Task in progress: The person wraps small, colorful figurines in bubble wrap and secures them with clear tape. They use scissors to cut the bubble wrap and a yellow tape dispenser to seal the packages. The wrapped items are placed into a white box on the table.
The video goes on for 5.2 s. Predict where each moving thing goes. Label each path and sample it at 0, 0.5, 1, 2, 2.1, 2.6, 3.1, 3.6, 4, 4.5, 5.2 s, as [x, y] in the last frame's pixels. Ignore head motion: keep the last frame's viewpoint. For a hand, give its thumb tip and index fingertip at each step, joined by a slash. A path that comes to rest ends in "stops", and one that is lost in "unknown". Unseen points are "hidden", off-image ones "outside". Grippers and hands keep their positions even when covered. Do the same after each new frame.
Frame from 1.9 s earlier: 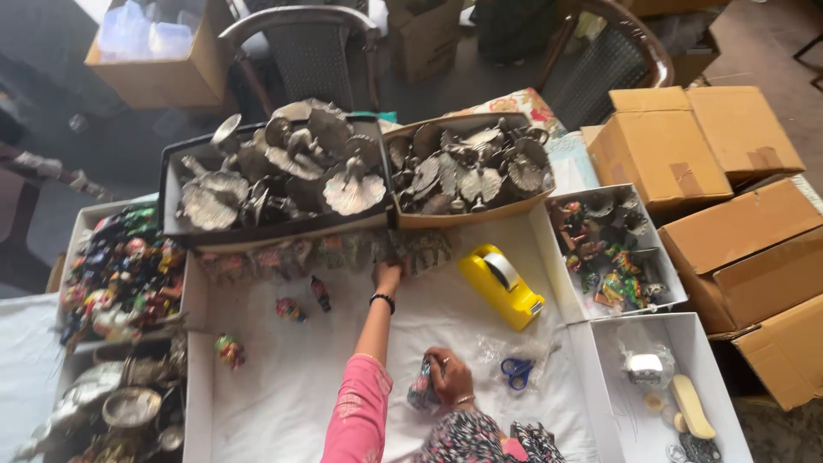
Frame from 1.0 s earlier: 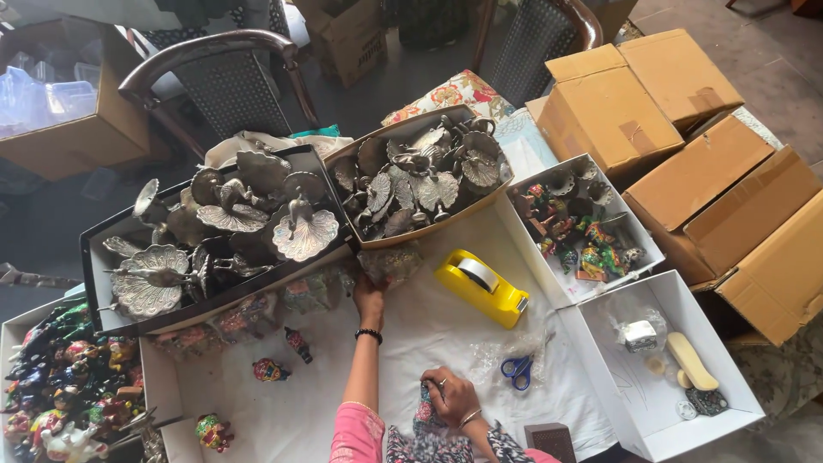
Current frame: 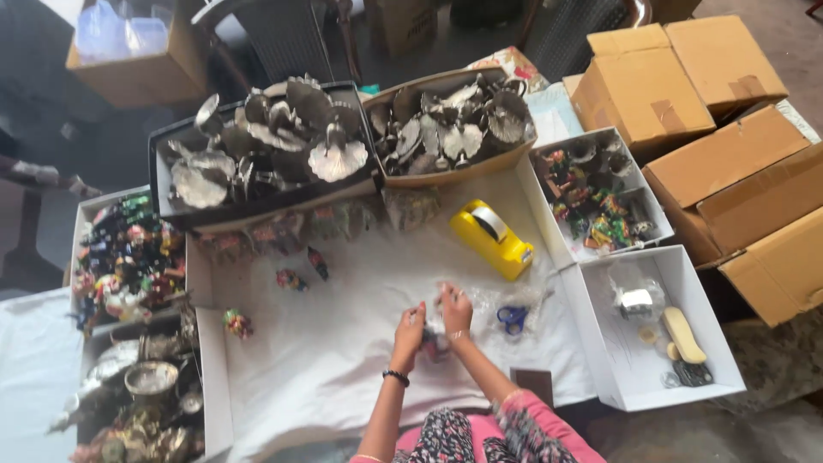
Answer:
wrapped multicolored elephant figurine: [432, 340] [403, 327] [399, 316] [451, 357] [450, 355] [434, 356] [397, 322] [388, 343] [393, 319] [462, 213] [477, 187]
yellow tape dispenser: [492, 239] [492, 239] [492, 239] [492, 239] [494, 240] [533, 298] [549, 288] stops
left hand: [422, 306]/[423, 309] [383, 321]/[403, 321] [385, 317]/[393, 309] [461, 369]/[454, 351] [457, 367]/[450, 350] [439, 368]/[434, 354] [384, 323]/[410, 315] [398, 342]/[389, 336] [394, 330]/[384, 304] [454, 224]/[461, 204] [475, 185]/[484, 170]
right hand: [445, 288]/[441, 286] [398, 332]/[406, 319] [405, 323]/[402, 300] [513, 268]/[548, 238] [506, 270]/[529, 241] [532, 328]/[564, 317] [398, 333]/[392, 312] [397, 316]/[402, 318] [417, 319]/[422, 321] [417, 320]/[424, 327] [417, 325]/[427, 330]

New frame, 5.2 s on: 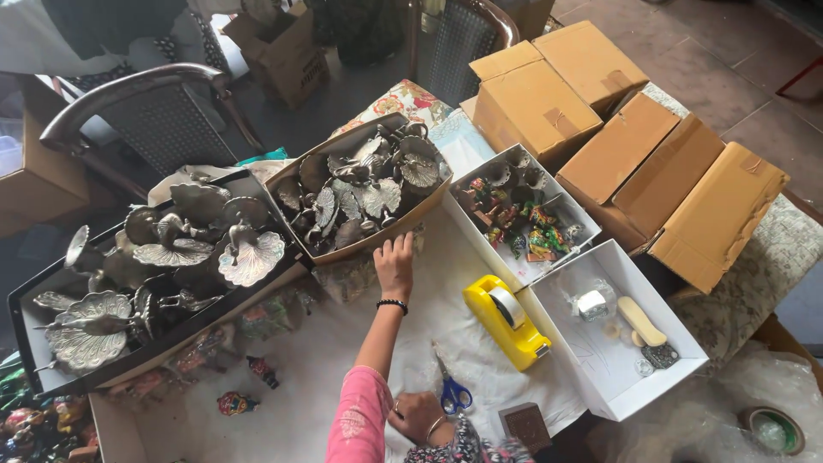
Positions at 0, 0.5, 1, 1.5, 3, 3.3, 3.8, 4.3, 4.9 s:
blue-handled scissors: [450, 386] [450, 386] [450, 386] [450, 386] [434, 373] [422, 394] stops
clear plastic wrap sheet: hidden hidden hidden [411, 407] [347, 437] [350, 441] [339, 435] [352, 442] [342, 441]
left hand: [403, 248]/[407, 231] [397, 247]/[398, 234] [391, 333]/[387, 325] [429, 426]/[403, 421] outside/[347, 453] [345, 462]/[347, 454] [306, 454]/[323, 437] [335, 460]/[338, 451] outside/[331, 459]
right hand: [387, 413]/[400, 413] [390, 408]/[399, 409] [390, 413]/[401, 407] [436, 327]/[441, 321] [425, 393]/[418, 367] [363, 421]/[369, 401] [366, 433]/[364, 426] [369, 430]/[372, 416] [371, 414]/[371, 398]

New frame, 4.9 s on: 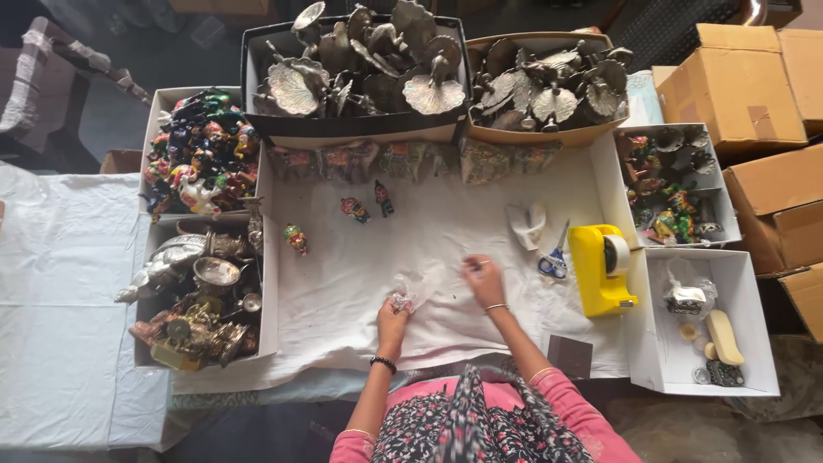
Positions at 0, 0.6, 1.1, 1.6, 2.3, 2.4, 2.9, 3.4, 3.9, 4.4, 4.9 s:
clear plastic wrap sheet: [419, 284] [400, 257] [417, 248] [420, 246] [415, 262] [409, 257] [406, 265] [412, 273] [452, 269] [439, 276] [440, 262]
left hand: [408, 304]/[404, 293] [386, 258]/[387, 248] [400, 243]/[411, 240] [398, 234]/[411, 235] [394, 240]/[397, 231] [393, 240]/[396, 234] [377, 243]/[377, 233] [364, 255]/[370, 256] [414, 297]/[414, 272] [399, 268]/[403, 266] [441, 279]/[435, 270]
right hand: [460, 273]/[465, 262] [443, 318]/[445, 309] [420, 267]/[427, 260] [434, 268]/[438, 265] [444, 264]/[453, 257] [416, 284]/[427, 264] [434, 297]/[426, 294] [452, 308]/[455, 303] [489, 257]/[487, 255] [482, 282]/[479, 257] [477, 275]/[479, 249]

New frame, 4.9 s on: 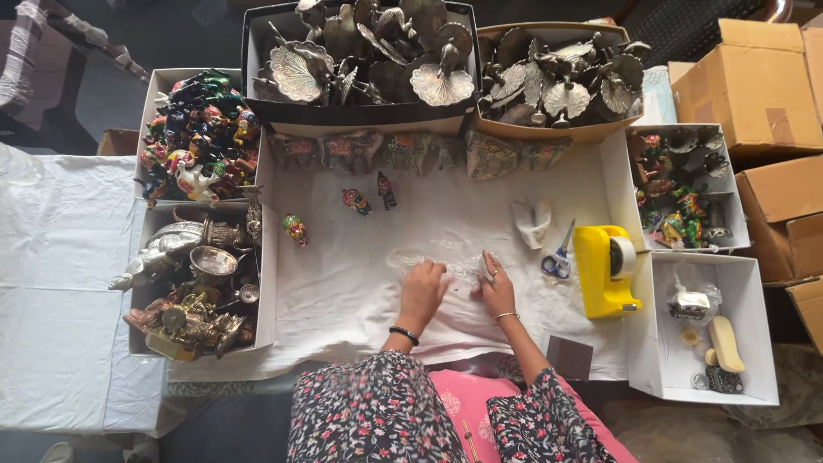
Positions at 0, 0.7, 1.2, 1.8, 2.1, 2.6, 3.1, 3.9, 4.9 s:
clear plastic wrap sheet: [444, 261] [462, 272] [459, 265] [459, 269] [454, 268] [429, 277] stops
small green and red figurine: [296, 230] [296, 230] [296, 230] [296, 230] [296, 230] [290, 235] [452, 274] [455, 281] [451, 272]
left hand: [443, 278]/[438, 269] [452, 285]/[443, 277] [455, 289]/[449, 257] [457, 301]/[451, 263] [437, 289]/[432, 261] [308, 248]/[298, 231] [438, 284]/[436, 277] [445, 317]/[435, 279] [444, 313]/[425, 276]
right hand: [481, 274]/[483, 248] [492, 274]/[492, 244] [489, 260]/[516, 232] [454, 275]/[488, 242] [454, 274]/[488, 241] [453, 274]/[486, 241] [463, 275]/[489, 244] [451, 300]/[453, 266] [461, 288]/[448, 283]

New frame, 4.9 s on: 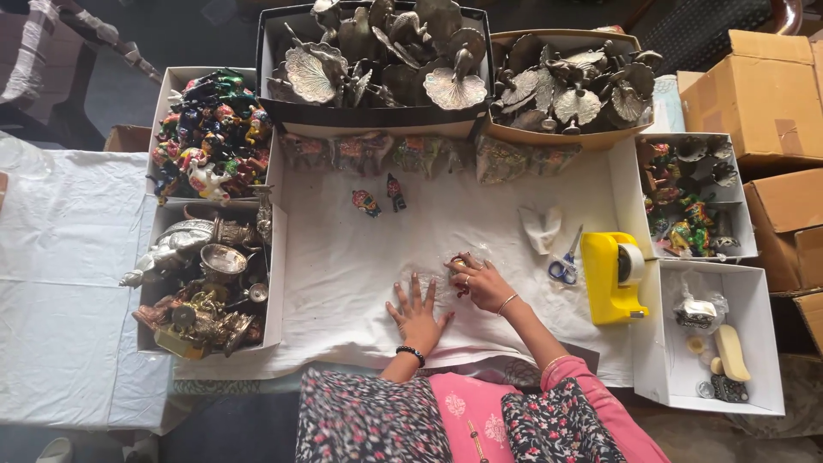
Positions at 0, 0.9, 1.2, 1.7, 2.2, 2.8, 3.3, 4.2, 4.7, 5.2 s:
clear plastic wrap sheet: [435, 283] [444, 283] [447, 283] [450, 279] [445, 263] [464, 261] [464, 268] [471, 277] [468, 288] [479, 281]
small green and red figurine: [460, 274] [463, 271] [461, 272] [460, 268] [463, 271] [467, 268] [464, 269] [470, 273] [471, 283] [477, 280]
left hand: [451, 315]/[433, 278] [469, 290]/[450, 277] [463, 292]/[449, 277] [460, 280]/[451, 274] [456, 280]/[454, 278] [451, 267]/[455, 262] [451, 278]/[449, 264] [461, 282]/[465, 272] [455, 326]/[460, 322] [481, 303]/[473, 274]
right hand: [469, 291]/[456, 285] [489, 293]/[497, 274] [467, 297]/[471, 269] [474, 299]/[467, 267] [430, 257]/[431, 221] [458, 241]/[453, 240] [483, 267]/[468, 263] [489, 282]/[481, 283] [491, 302]/[483, 301] [497, 299]/[485, 300]

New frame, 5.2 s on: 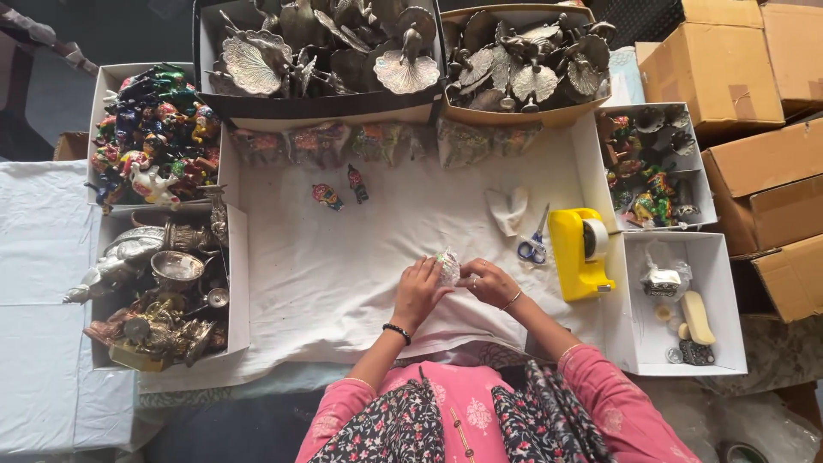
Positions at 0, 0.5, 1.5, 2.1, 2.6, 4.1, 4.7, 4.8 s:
left hand: [450, 290]/[441, 262] [438, 282]/[440, 275] [435, 279]/[436, 280] [442, 276]/[452, 271] [444, 278]/[455, 272] [454, 283]/[453, 266] [454, 282]/[446, 251] [455, 282]/[445, 251]
right hand: [467, 285]/[454, 287] [457, 284]/[448, 271] [604, 277]/[611, 273] [607, 285]/[607, 281] [601, 298]/[620, 288] [456, 272]/[465, 227] [454, 276]/[457, 243] [459, 275]/[459, 248]

